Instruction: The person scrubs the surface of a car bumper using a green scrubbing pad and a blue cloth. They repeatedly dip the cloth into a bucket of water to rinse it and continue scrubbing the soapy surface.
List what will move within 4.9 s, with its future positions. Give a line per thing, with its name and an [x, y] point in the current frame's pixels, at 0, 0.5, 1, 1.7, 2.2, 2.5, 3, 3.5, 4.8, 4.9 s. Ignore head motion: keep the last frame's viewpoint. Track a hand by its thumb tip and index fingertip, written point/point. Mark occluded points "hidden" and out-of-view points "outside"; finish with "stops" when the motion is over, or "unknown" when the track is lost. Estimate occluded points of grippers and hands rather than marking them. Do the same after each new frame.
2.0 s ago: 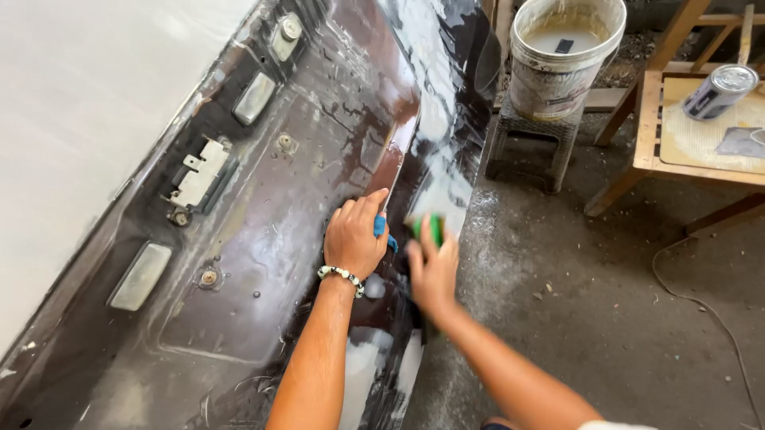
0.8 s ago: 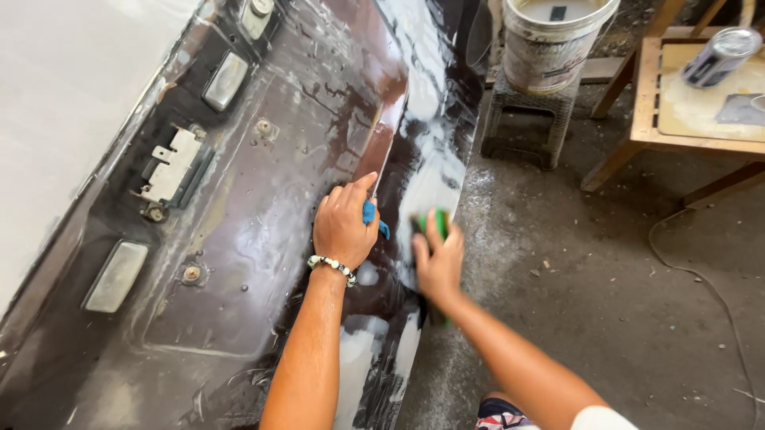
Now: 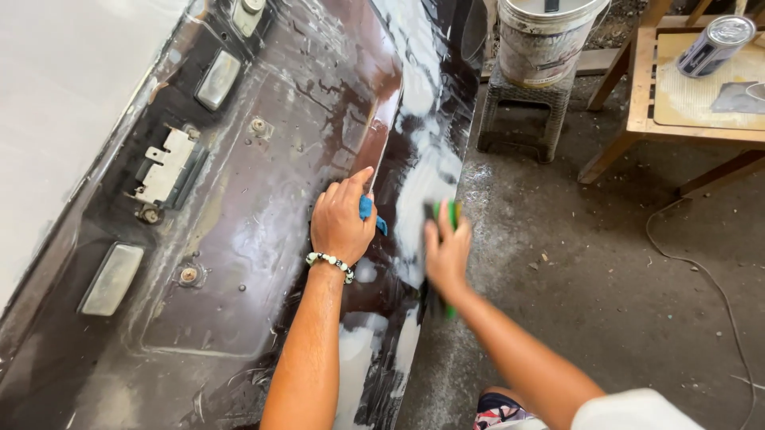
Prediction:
green sanding block with sandpaper: [442, 256] [443, 270] [444, 217] [391, 244] stops
left hand: [370, 198]/[368, 168] [373, 200]/[371, 171] [382, 203]/[379, 190] [387, 208]/[367, 184] stops
right hand: [430, 224]/[443, 197] [428, 242]/[444, 215] [430, 176]/[447, 154] [438, 199]/[454, 173] [417, 252]/[427, 219] [409, 290]/[417, 253] [418, 199]/[422, 168] [414, 218]/[415, 187] [416, 168]/[421, 137] [422, 160]/[425, 131]

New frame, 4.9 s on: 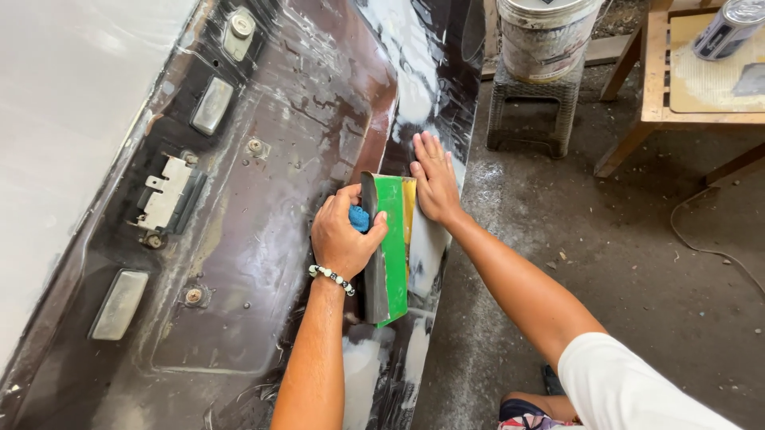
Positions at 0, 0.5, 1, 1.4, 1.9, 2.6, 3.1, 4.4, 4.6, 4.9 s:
green sanding block with sandpaper: [387, 248] [389, 248] [389, 248] [389, 249] [392, 257] [402, 253] [402, 253] [425, 247] [444, 178] [428, 216]
left hand: [381, 216]/[361, 190] [382, 216]/[362, 189] [383, 216]/[361, 192] [383, 216]/[363, 192] [378, 210]/[368, 196] [379, 216]/[364, 195] [383, 216]/[365, 203] [383, 213]/[370, 192] [383, 218]/[373, 200] [381, 216]/[372, 198]
right hand: [416, 164]/[418, 135] [418, 159]/[432, 131] [421, 187]/[437, 156] [433, 211]/[454, 186] [383, 249]/[397, 205] [393, 240]/[404, 207] [387, 245]/[402, 204] [403, 229]/[417, 192] [429, 139]/[445, 113] [409, 178]/[419, 145]

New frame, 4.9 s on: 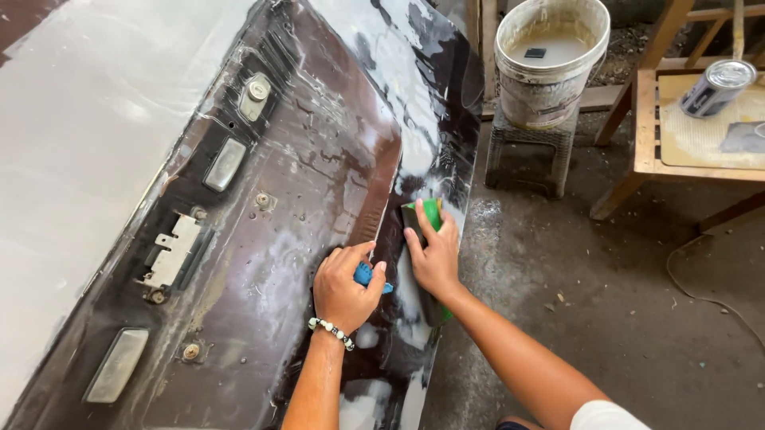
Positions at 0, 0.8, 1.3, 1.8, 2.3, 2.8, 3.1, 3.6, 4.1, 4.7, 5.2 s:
green sanding block with sandpaper: [428, 259] [426, 237] [422, 219] [443, 174] [444, 211] [444, 235] [462, 207] [466, 236] [461, 269] [480, 233] [475, 254]
blue cloth: [366, 275] [374, 268] [379, 232] [382, 229] [383, 232] [386, 231] [387, 230] stops
left hand: [381, 264]/[373, 246] [382, 258]/[377, 232] [387, 226]/[372, 201] [387, 225]/[379, 203] [388, 225]/[385, 211] [392, 222]/[390, 210] [399, 223]/[392, 213] stops
right hand: [411, 222]/[421, 191] [404, 219]/[411, 187] [399, 201]/[405, 170] [420, 149]/[430, 124] [430, 178]/[442, 154] [421, 210]/[432, 182] [449, 170]/[463, 150] [453, 201]/[467, 178] [449, 231]/[461, 207] [468, 203]/[483, 183] [461, 221]/[473, 198]

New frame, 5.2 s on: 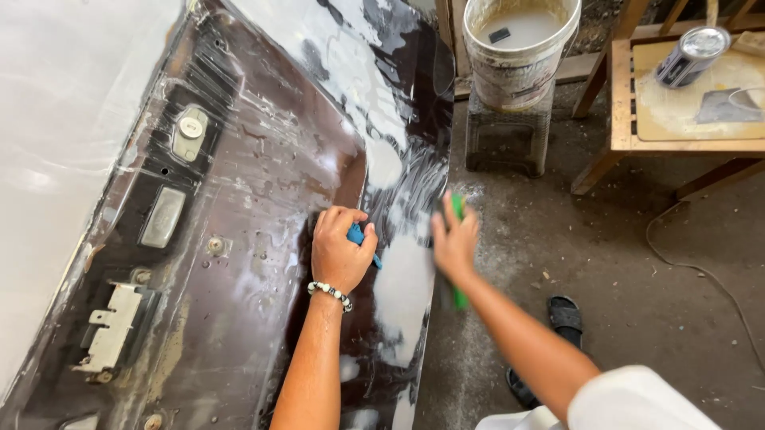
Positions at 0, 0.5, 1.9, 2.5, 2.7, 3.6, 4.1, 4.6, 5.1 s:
green sanding block with sandpaper: [452, 251] [433, 261] [504, 100] [536, 98] [537, 118] [531, 126] [486, 112] [388, 82] [372, 124]
blue cloth: [357, 235] [360, 234] hidden [531, 82] [526, 87] [510, 103] [497, 54] [400, 163] [404, 317]
left hand: [369, 226]/[362, 220] [371, 225]/[366, 218] [493, 249]/[474, 230] [539, 82]/[517, 81] [534, 94]/[511, 93] [519, 104]/[510, 112] [510, 58]/[490, 59] [392, 146]/[378, 180] [394, 341]/[403, 385]
right hand: [436, 218]/[447, 193] [417, 226]/[427, 198] [481, 74]/[474, 69] [508, 81]/[511, 87] [506, 99]/[516, 98] [505, 118]/[508, 127] unknown

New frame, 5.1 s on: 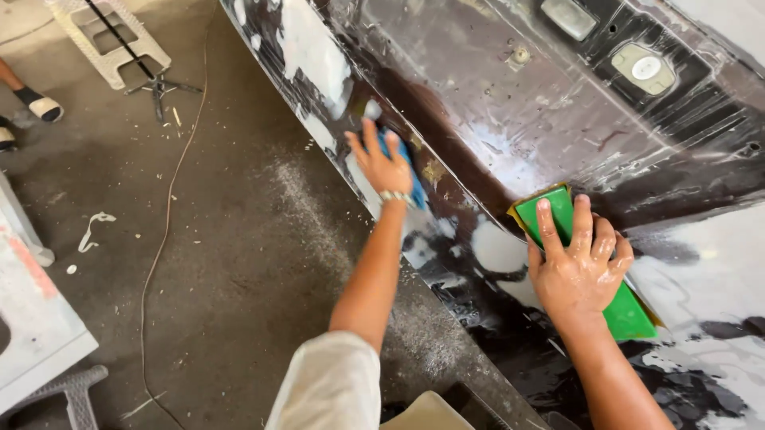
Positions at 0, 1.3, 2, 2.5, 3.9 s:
green sanding block with sandpaper: [586, 263] [591, 261] [598, 260] [584, 260] [441, 116]
blue cloth: [400, 165] [404, 191] [403, 194] [459, 236] [362, 4]
left hand: [395, 136]/[368, 119] [396, 166]/[371, 158] [394, 172]/[367, 167] [457, 210]/[435, 183] outside
right hand: [536, 236]/[545, 202] [554, 240]/[562, 215] [552, 227]/[560, 203] [538, 224]/[546, 196] [411, 111]/[414, 75]

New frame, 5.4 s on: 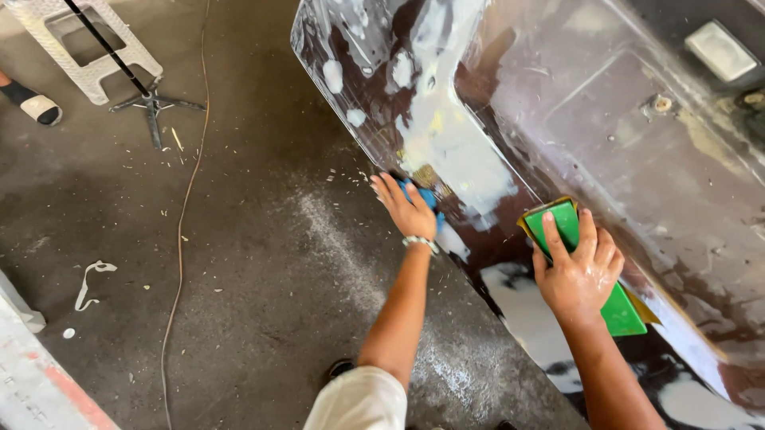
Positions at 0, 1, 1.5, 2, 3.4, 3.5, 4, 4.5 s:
green sanding block with sandpaper: [586, 269] [591, 303] [541, 208] [487, 167] [410, 160] [407, 155] [405, 153] [401, 163]
blue cloth: [422, 201] [537, 241] [542, 201] [546, 162] [537, 167] [538, 167] [533, 175] [527, 179]
left hand: [410, 185]/[383, 173] [589, 276]/[578, 259] [518, 162]/[530, 146] [473, 135]/[461, 108] [467, 155]/[459, 114] [460, 141]/[451, 100] [461, 149]/[455, 108] [453, 155]/[457, 113]
right hand: [537, 247]/[547, 215] [642, 265]/[617, 232] [580, 177]/[532, 176] [554, 156]/[556, 136] [525, 194]/[529, 173] [524, 196]/[528, 175] [521, 202]/[523, 183] [516, 204]/[517, 186]

